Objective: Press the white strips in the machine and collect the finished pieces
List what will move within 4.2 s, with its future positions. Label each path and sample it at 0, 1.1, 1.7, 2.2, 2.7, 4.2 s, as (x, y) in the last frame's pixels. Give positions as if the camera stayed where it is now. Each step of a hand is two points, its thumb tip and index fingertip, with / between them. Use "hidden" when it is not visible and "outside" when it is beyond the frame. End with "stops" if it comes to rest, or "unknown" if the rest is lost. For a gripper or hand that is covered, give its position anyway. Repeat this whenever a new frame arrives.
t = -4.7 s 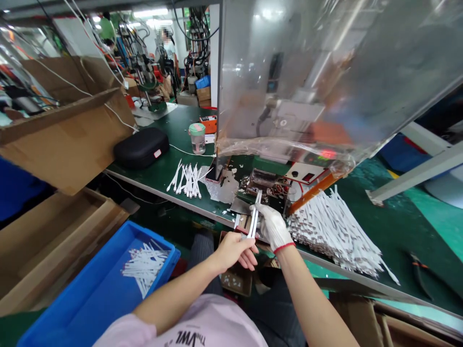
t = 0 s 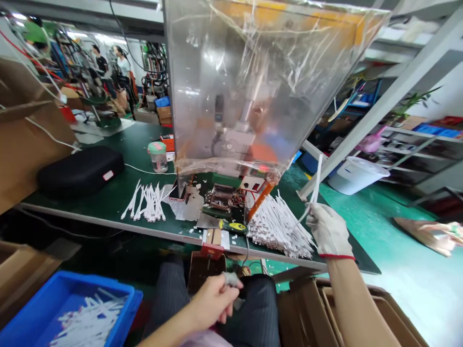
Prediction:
pair of white strips: (315, 190) (259, 231) (229, 236) (223, 228) stops
left hand: (239, 288)/(241, 288) (251, 265)/(244, 277) (229, 271)/(224, 283) (225, 251)/(226, 268) (226, 249)/(226, 266) (226, 241)/(230, 264)
right hand: (309, 204)/(308, 206) (250, 258)/(246, 251) (227, 232)/(225, 243) (220, 222)/(217, 229) (220, 219)/(217, 225) (218, 207)/(220, 210)

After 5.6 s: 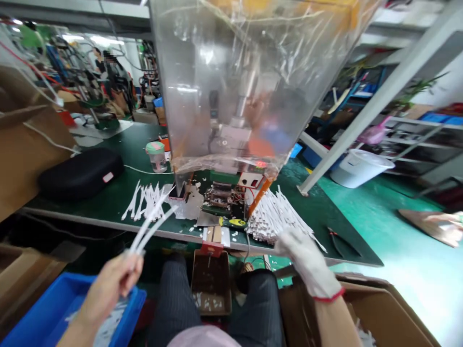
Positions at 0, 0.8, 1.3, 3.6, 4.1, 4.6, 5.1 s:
pair of white strips: hidden (307, 206) (308, 210) (250, 263) (243, 255) (236, 248) (221, 228)
left hand: (141, 258)/(137, 279) (168, 242)/(161, 251) (195, 260)/(190, 271) unknown
right hand: (287, 230)/(292, 243) (305, 216)/(305, 221) (307, 220)/(307, 225) (237, 265)/(228, 267) unknown

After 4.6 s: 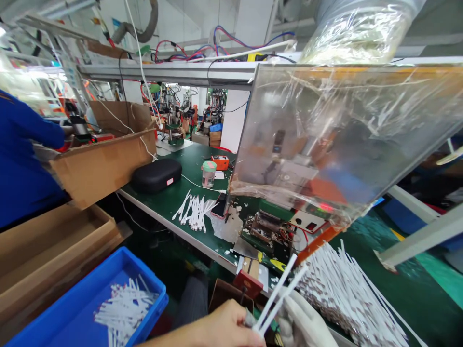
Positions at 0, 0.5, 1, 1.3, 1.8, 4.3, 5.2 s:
pair of white strips: (279, 294) (263, 263) (263, 262) (263, 260) (263, 260) (200, 261) hidden
left hand: (267, 343)/outside (266, 301)/(261, 306) (267, 296)/(263, 309) (267, 292)/(263, 309) (266, 292)/(263, 309) (190, 287)/(183, 310) (190, 240)/(186, 241)
right hand: (280, 290)/(273, 289) (261, 256)/(261, 269) (260, 255)/(255, 264) (259, 255)/(257, 262) (258, 254)/(257, 262) (346, 295)/(350, 310) (394, 309)/(390, 302)

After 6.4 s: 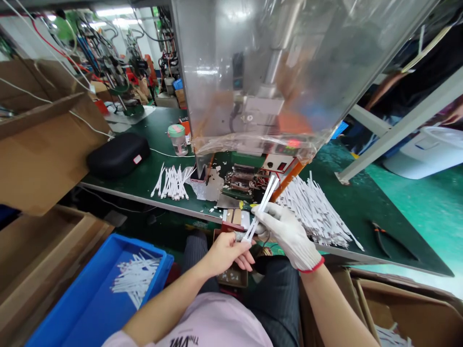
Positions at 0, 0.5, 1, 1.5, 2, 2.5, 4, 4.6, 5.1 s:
pair of white strips: (261, 208) (244, 209) (241, 208) (242, 211) (242, 213) (242, 213) (162, 176) hidden hidden
left hand: (254, 241)/(254, 246) (246, 235)/(247, 242) (246, 231)/(247, 246) (247, 227)/(250, 242) (245, 224)/(250, 243) (245, 223)/(251, 243) (166, 193)/(166, 202) (172, 207)/(166, 218) (211, 240)/(212, 246)
right hand: (253, 211)/(252, 214) (240, 204)/(243, 210) (238, 200)/(238, 208) (238, 198)/(238, 203) (241, 190)/(240, 194) (240, 190)/(240, 194) (337, 213)/(333, 211) (334, 207)/(337, 210) (345, 210)/(348, 212)

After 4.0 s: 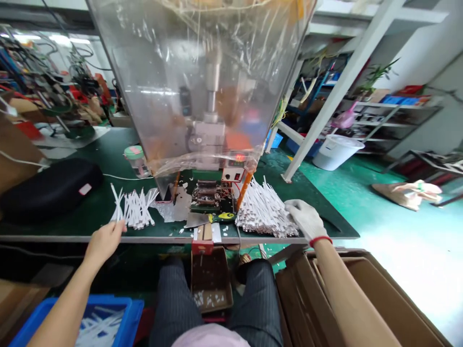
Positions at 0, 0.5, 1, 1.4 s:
pair of white strips: hidden hidden (298, 199) (254, 218)
left hand: (124, 222)/(124, 233) (133, 238)/(125, 253) (180, 263)/(183, 270) (240, 253)/(244, 270)
right hand: (284, 209)/(282, 207) (283, 204)/(285, 206) (287, 205)/(290, 206) (236, 236)/(238, 239)

